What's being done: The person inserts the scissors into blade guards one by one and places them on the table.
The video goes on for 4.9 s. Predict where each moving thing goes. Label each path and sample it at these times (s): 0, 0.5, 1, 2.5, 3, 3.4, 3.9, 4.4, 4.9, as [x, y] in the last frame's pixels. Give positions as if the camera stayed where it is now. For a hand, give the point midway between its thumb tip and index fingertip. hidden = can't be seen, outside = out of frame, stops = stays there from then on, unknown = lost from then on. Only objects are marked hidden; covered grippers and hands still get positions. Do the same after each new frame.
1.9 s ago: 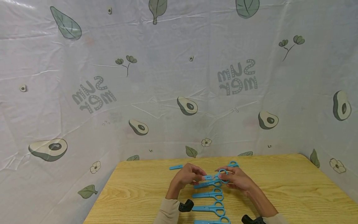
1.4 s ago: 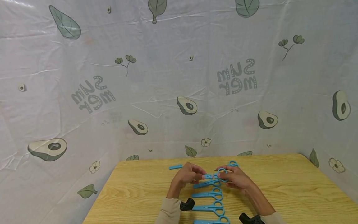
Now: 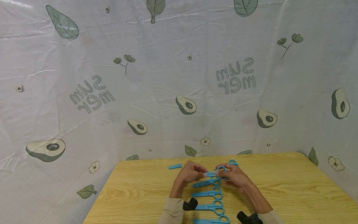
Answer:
blue-handled scissors: [218, 174] [217, 174] [217, 173] [207, 172] [200, 173] [194, 174] [190, 177] [187, 179] [185, 182]
blue plastic blade guard: [209, 175] [209, 175] [210, 174] [199, 173] [192, 174] [186, 175] [182, 177] [180, 179] [179, 181]
left hand: [210, 174] [210, 175] [211, 175] [201, 172] [194, 173] [188, 174] [183, 177] [181, 178] [180, 180]
right hand: [218, 169] [218, 169] [217, 170] [220, 168] [225, 171] [232, 173] [238, 175] [243, 176] [243, 176]

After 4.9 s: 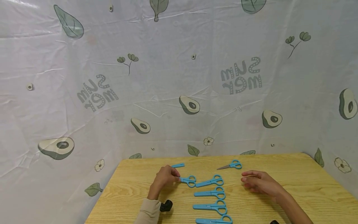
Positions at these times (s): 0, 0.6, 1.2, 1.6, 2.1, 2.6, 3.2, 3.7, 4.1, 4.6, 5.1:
left hand: [183, 179] [182, 174] [180, 170] [180, 168] [182, 168] stops
right hand: [246, 177] [247, 172] [250, 168] [250, 168] [244, 167] [244, 168] [242, 167] [238, 166] stops

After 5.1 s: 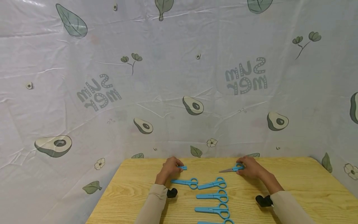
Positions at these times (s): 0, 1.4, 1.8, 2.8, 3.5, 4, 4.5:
blue-handled scissors: [234, 169] [241, 170] [246, 172] [249, 174] [247, 175] [246, 175] [241, 174]
right hand: [240, 167] [248, 168] [254, 168] [258, 171] [256, 172] [253, 170] [249, 169]

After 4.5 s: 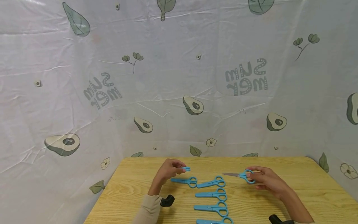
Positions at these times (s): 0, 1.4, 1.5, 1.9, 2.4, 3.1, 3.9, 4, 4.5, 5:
blue-handled scissors: [241, 175] [232, 172] [231, 172] [230, 170] [228, 168] [224, 169] stops
blue plastic blade guard: [186, 169] [197, 170] [198, 170] [203, 169] [205, 168] [207, 169] [211, 173] stops
left hand: [189, 169] [200, 170] [202, 170] [205, 169] [207, 168] [209, 169] [213, 173] stops
right hand: [249, 170] [240, 167] [239, 166] [238, 165] [235, 164] [232, 164] [230, 167] [229, 167] [228, 167] [227, 165]

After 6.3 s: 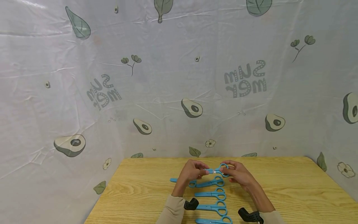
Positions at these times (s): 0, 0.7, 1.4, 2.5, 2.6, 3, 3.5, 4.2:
blue-handled scissors: [219, 170] [218, 173] [218, 174] [222, 169] [224, 168] [227, 168] [227, 168] hidden
blue plastic blade guard: [209, 171] [209, 174] [211, 175] [211, 169] [211, 168] [216, 167] [217, 168] hidden
left hand: [212, 171] [213, 173] [215, 175] [208, 167] [205, 166] [198, 161] [198, 162] unknown
right hand: [223, 165] [223, 167] [222, 169] [228, 164] [229, 163] [233, 164] [233, 165] unknown

